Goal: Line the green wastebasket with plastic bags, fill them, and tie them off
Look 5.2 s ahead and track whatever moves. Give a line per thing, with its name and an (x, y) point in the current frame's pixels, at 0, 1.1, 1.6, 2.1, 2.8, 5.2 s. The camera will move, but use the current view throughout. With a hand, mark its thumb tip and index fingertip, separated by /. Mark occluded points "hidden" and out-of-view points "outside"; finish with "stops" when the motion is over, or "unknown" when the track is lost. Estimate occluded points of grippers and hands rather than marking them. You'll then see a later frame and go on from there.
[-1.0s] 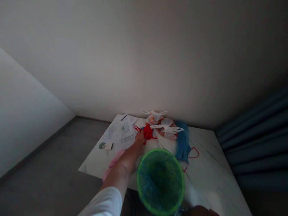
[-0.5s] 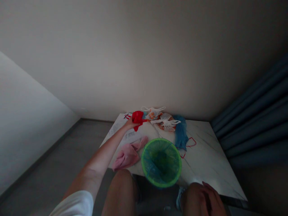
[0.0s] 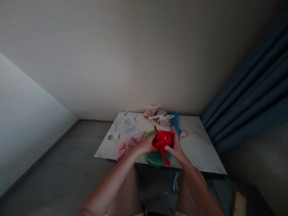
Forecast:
red plastic bag: (163, 141) hidden hidden (153, 148) stops
blue drawstring plastic bag: (156, 158) (156, 158) (156, 158) (156, 158) (159, 149) (160, 148)
left hand: (158, 148)/(161, 136) (150, 151)/(144, 137) unknown

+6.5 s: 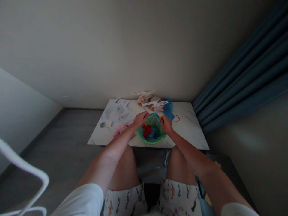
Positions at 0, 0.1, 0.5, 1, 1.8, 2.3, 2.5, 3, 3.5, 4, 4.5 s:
blue drawstring plastic bag: (153, 130) (153, 131) (152, 132) (153, 133) (152, 133) (151, 136) (150, 136) (149, 138) (151, 134) (150, 134) (150, 132)
left hand: (148, 116)/(149, 116) (147, 114)/(147, 115) (135, 132)/(133, 127) (134, 133)/(133, 132) (132, 125)/(132, 129) (129, 124)/(130, 122) (130, 130)/(130, 128) (124, 131)/(123, 131) unknown
right hand: (160, 119)/(160, 120) (162, 118)/(162, 119) (165, 139)/(168, 138) (170, 139)/(175, 140) (170, 138)/(171, 137) (168, 138)/(171, 139) (165, 143)/(168, 141) (164, 147)/(164, 149) (179, 134)/(176, 140) (170, 136)/(167, 134) (172, 135)/(167, 130)

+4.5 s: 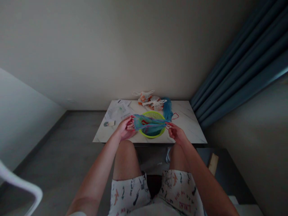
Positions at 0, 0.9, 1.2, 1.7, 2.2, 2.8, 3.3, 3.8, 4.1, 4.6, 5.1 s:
blue drawstring plastic bag: (151, 125) (143, 127) (147, 127) (150, 128) (153, 128) (153, 127) (153, 128) (154, 130) stops
left hand: (132, 118)/(134, 117) (167, 132)/(169, 122) (168, 131)/(167, 131) (139, 136)/(136, 132) (142, 128)/(141, 132) (144, 126)/(144, 121) (158, 137)/(162, 120) (156, 121)/(158, 124) (151, 117)/(155, 121) (154, 123)/(154, 124) (153, 121)/(158, 117)
right hand: (171, 127)/(166, 124) (168, 122)/(166, 129) (175, 120)/(172, 129) (166, 123)/(165, 128) (139, 136)/(137, 125) (140, 134)/(140, 124) (160, 133)/(159, 137) (157, 123)/(156, 121) (159, 122)/(159, 125) (158, 124)/(155, 122) (151, 119)/(150, 120)

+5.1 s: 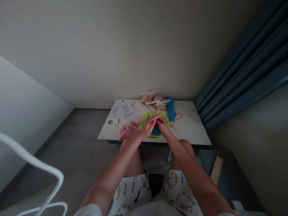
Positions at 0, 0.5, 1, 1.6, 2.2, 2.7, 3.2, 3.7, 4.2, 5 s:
red plastic bag: hidden hidden hidden hidden (156, 117) (150, 89) hidden hidden hidden hidden
blue drawstring plastic bag: (155, 130) (154, 128) (154, 127) (153, 126) (157, 114) (149, 88) (143, 107) stops
blue drawstring plastic bag: (171, 109) (171, 109) (171, 109) (171, 109) (171, 109) (171, 109) (171, 109) (170, 108) (173, 105) (158, 122)
left hand: (156, 120)/(161, 116) (149, 119)/(152, 119) (140, 125)/(139, 126) (151, 130)/(152, 128) (141, 129)/(139, 124) (138, 125)/(137, 123) (140, 123)/(140, 122) (141, 122)/(140, 122) (140, 119)/(140, 119) (152, 107)/(152, 104)
right hand: (154, 119)/(153, 119) (157, 121)/(158, 121) (168, 124)/(171, 127) (155, 130)/(154, 119) (158, 97)/(158, 96) (152, 67)/(152, 65) (145, 106)/(144, 98) (171, 115)/(175, 113) (176, 103)/(175, 106) (159, 113)/(159, 115)

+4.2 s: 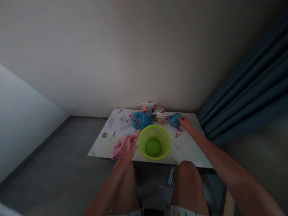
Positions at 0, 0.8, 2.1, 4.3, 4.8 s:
blue drawstring plastic bag: (176, 121) (158, 162) (160, 160) (147, 151) (147, 146)
left hand: (137, 138)/(137, 137) (151, 132)/(151, 127) unknown
right hand: (178, 118)/(177, 121) (160, 149)/(160, 145) (164, 148)/(166, 147) unknown

